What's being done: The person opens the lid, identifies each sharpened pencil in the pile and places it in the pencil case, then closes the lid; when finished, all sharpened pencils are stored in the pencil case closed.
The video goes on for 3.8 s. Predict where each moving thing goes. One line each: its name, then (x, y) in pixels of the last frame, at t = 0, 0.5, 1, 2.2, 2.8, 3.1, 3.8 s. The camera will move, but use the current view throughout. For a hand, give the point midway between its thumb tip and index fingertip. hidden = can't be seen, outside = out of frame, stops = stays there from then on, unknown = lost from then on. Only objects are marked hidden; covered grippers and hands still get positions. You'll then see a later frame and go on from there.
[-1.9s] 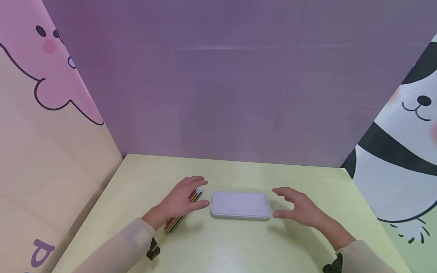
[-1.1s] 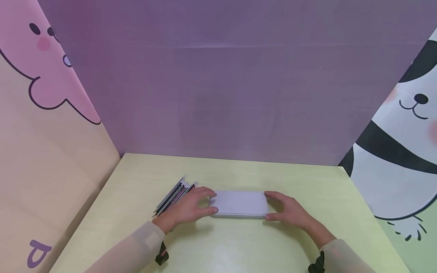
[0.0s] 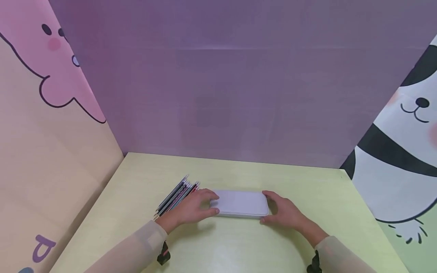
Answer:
left hand: (227, 201) (238, 204) (245, 204) (242, 203) (231, 198) (228, 188) (226, 170)

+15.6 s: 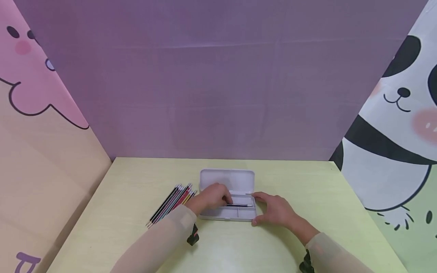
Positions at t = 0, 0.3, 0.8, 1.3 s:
left hand: (237, 201) (236, 202) (226, 195) (189, 190)

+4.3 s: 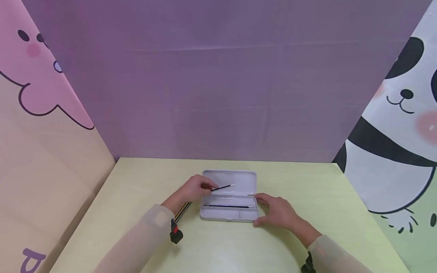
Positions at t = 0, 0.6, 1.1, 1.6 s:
dark striped pencil: (212, 190) (227, 202) stops
left hand: (223, 188) (237, 200) stops

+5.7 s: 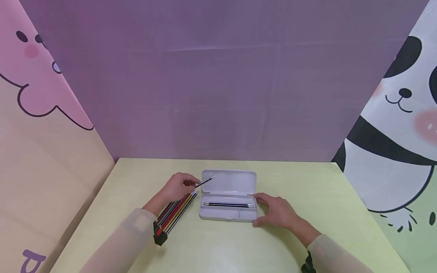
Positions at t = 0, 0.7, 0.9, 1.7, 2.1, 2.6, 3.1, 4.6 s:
dark striped pencil: (195, 187) (225, 196) (228, 198) stops
left hand: (207, 184) (235, 195) (238, 197) (239, 198) (237, 199) (233, 197) (202, 188) (182, 198)

